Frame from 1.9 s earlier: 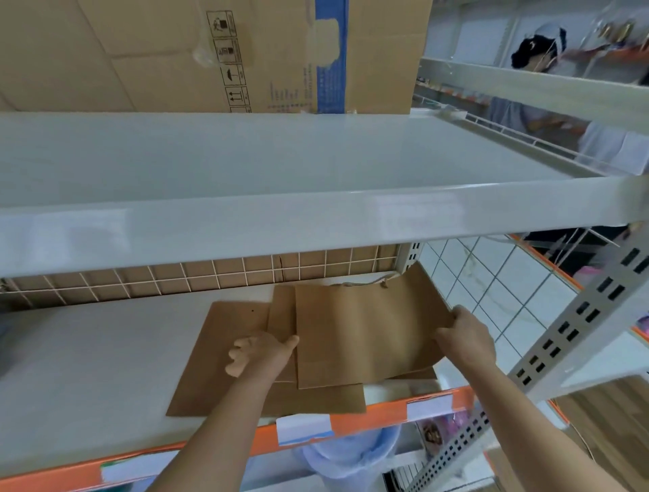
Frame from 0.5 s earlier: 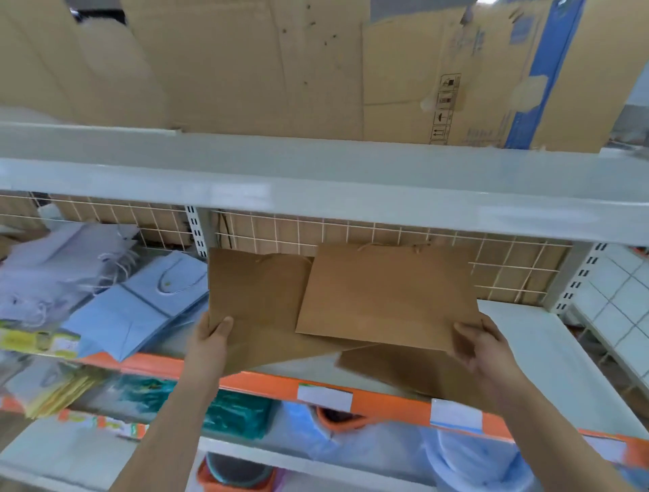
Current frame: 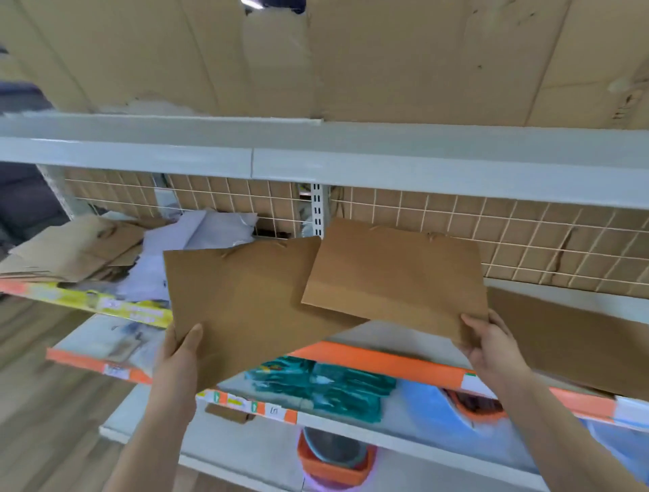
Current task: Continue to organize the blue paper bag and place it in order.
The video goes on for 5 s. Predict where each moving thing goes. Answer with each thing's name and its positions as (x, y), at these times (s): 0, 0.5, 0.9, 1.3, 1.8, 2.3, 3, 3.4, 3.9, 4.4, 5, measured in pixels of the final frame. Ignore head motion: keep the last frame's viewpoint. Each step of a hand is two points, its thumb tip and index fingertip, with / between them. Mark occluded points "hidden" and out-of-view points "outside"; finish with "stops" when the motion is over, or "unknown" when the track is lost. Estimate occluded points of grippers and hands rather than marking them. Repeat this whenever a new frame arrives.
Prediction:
brown paper bag: (398, 278) (279, 253) (226, 235) (214, 232) (181, 234) (79, 240) stops
brown paper bag: (248, 304) (109, 298) (26, 269) (45, 243) (82, 240) hidden hidden hidden hidden hidden hidden
left hand: (199, 326)/(192, 311) (56, 328)/(63, 324) outside outside (45, 247)/(26, 252) (21, 230)/(28, 237) (33, 235)/(30, 229) (79, 224)/(81, 228) (148, 254)/(146, 261) (256, 288)/(251, 295) (399, 298)/(389, 303)
right hand: (460, 319)/(468, 309) (329, 281)/(330, 267) (262, 258)/(264, 244) (241, 251)/(240, 242) (190, 255)/(191, 243) (106, 241)/(118, 234) (101, 243)/(123, 240) (123, 236)/(133, 237) (193, 282)/(201, 283) (316, 345)/(324, 347) (505, 363)/(512, 370)

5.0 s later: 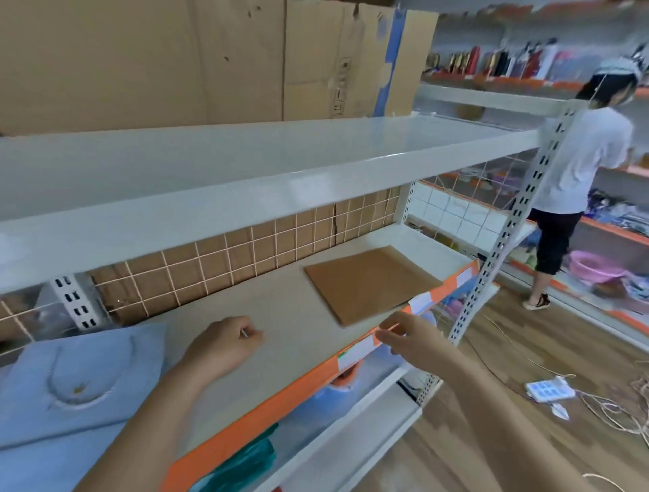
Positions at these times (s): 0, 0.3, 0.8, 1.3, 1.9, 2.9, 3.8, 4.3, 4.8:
brown paper bag without handles: (370, 282) (370, 282) (366, 286) (363, 285) (270, 322) outside hidden outside outside
left hand: (262, 330)/(253, 342) (292, 311)/(287, 320) (335, 299)/(317, 305) (341, 299)/(331, 305) (215, 380)/(206, 390) unknown
right hand: (376, 330)/(379, 331) (397, 305)/(400, 305) (424, 273)/(426, 275) (408, 260)/(413, 260) (327, 287)/(334, 286) outside outside unknown

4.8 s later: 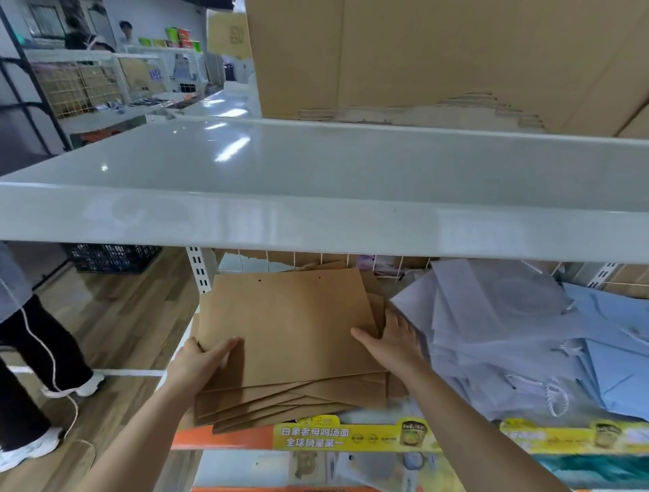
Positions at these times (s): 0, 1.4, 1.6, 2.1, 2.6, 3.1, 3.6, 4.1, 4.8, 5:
stack of blue paper bags: (617, 345) (617, 345) (617, 345) (612, 361) (631, 358) outside outside outside outside outside
left hand: (241, 335)/(210, 350) (510, 323)/(495, 312) (575, 335)/(544, 324) (553, 334)/(524, 307) (548, 318)/(520, 298) (592, 320)/(567, 306) outside/(632, 293) outside outside/(639, 298) outside/(647, 301)
right hand: (352, 327)/(390, 305) (617, 334)/(609, 333) outside outside outside outside outside outside outside outside

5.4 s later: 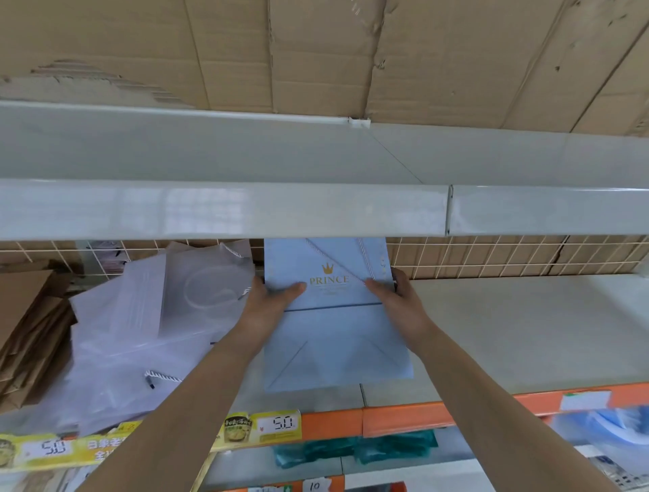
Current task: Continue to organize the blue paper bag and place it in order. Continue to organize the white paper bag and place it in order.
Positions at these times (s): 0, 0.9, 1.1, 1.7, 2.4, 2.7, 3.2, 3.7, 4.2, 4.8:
stack of blue paper bags: (333, 312) (387, 336) (382, 330) stops
bunch of translucent white bags: (177, 304) (177, 304) (177, 304) (174, 312) (166, 349) (234, 340) (186, 344) (236, 355) (223, 339) (235, 351)
left hand: (304, 284)/(280, 275) (360, 341)/(345, 312) (332, 314)/(329, 300) (147, 291)/(130, 268) (140, 304)/(125, 301) (153, 311)/(133, 317) (122, 330)/(109, 352) (179, 325)/(155, 324) (145, 308)/(131, 323) (191, 330)/(182, 315)
right hand: (366, 283)/(374, 271) (415, 324)/(417, 304) (387, 301)/(390, 284) (250, 311)/(258, 296) (213, 321)/(212, 306) (294, 295)/(292, 290) (254, 317)/(255, 311) (287, 314)/(297, 313) (265, 278)/(265, 266) (261, 306)/(274, 305)

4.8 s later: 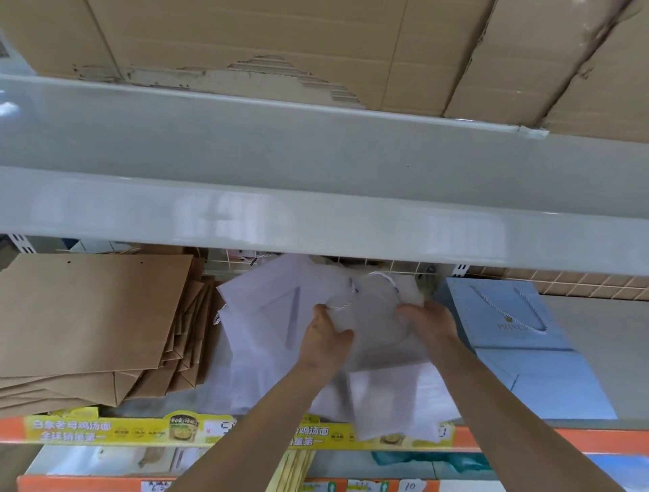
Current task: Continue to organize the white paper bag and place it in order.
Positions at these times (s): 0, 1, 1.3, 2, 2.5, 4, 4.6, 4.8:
bunch of translucent white bags: (390, 355) (413, 352) (371, 337) (376, 341) (390, 348) (368, 344) (428, 334) (431, 325)
left hand: (343, 329)/(328, 312) (285, 302)/(284, 308) (285, 332)/(283, 347) (302, 322)/(300, 343) (325, 324)/(323, 335) (322, 306)/(334, 306) (302, 296)/(265, 273) (300, 302)/(254, 281)
right hand: (397, 310)/(407, 310) (440, 314)/(451, 322) (414, 310)/(423, 322) (424, 310)/(430, 323) (416, 326)/(414, 321) (401, 319)/(398, 311) (469, 319)/(469, 309) (474, 307)/(473, 299)

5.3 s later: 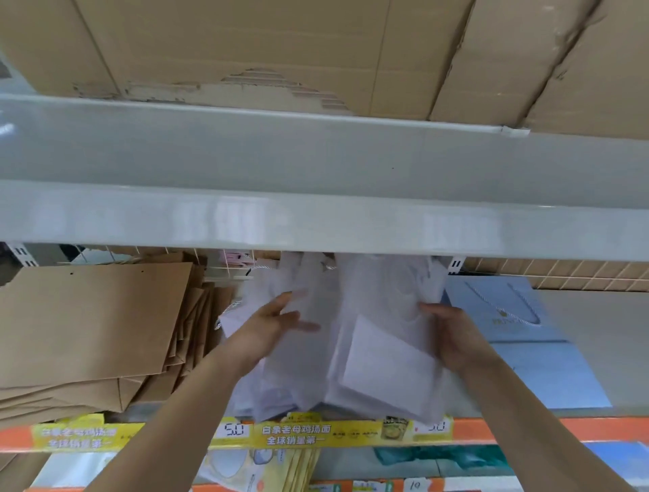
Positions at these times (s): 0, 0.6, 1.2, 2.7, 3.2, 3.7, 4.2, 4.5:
bunch of translucent white bags: (387, 335) (409, 340) (372, 337) (360, 319) (344, 306) (363, 320) (406, 329) (401, 344)
left hand: (300, 314)/(312, 298) (309, 317)/(262, 308) (318, 320)/(330, 317) (353, 298)/(329, 252) (326, 316)/(305, 271) (350, 337)/(317, 293) (368, 316)/(354, 296) (284, 317)/(244, 314)
right hand: (414, 309)/(399, 298) (443, 315)/(436, 301) (404, 311)/(392, 301) (399, 295)/(393, 272) (370, 308)/(368, 302) (390, 328)/(388, 297) (428, 308)/(421, 303) (417, 331)/(418, 322)

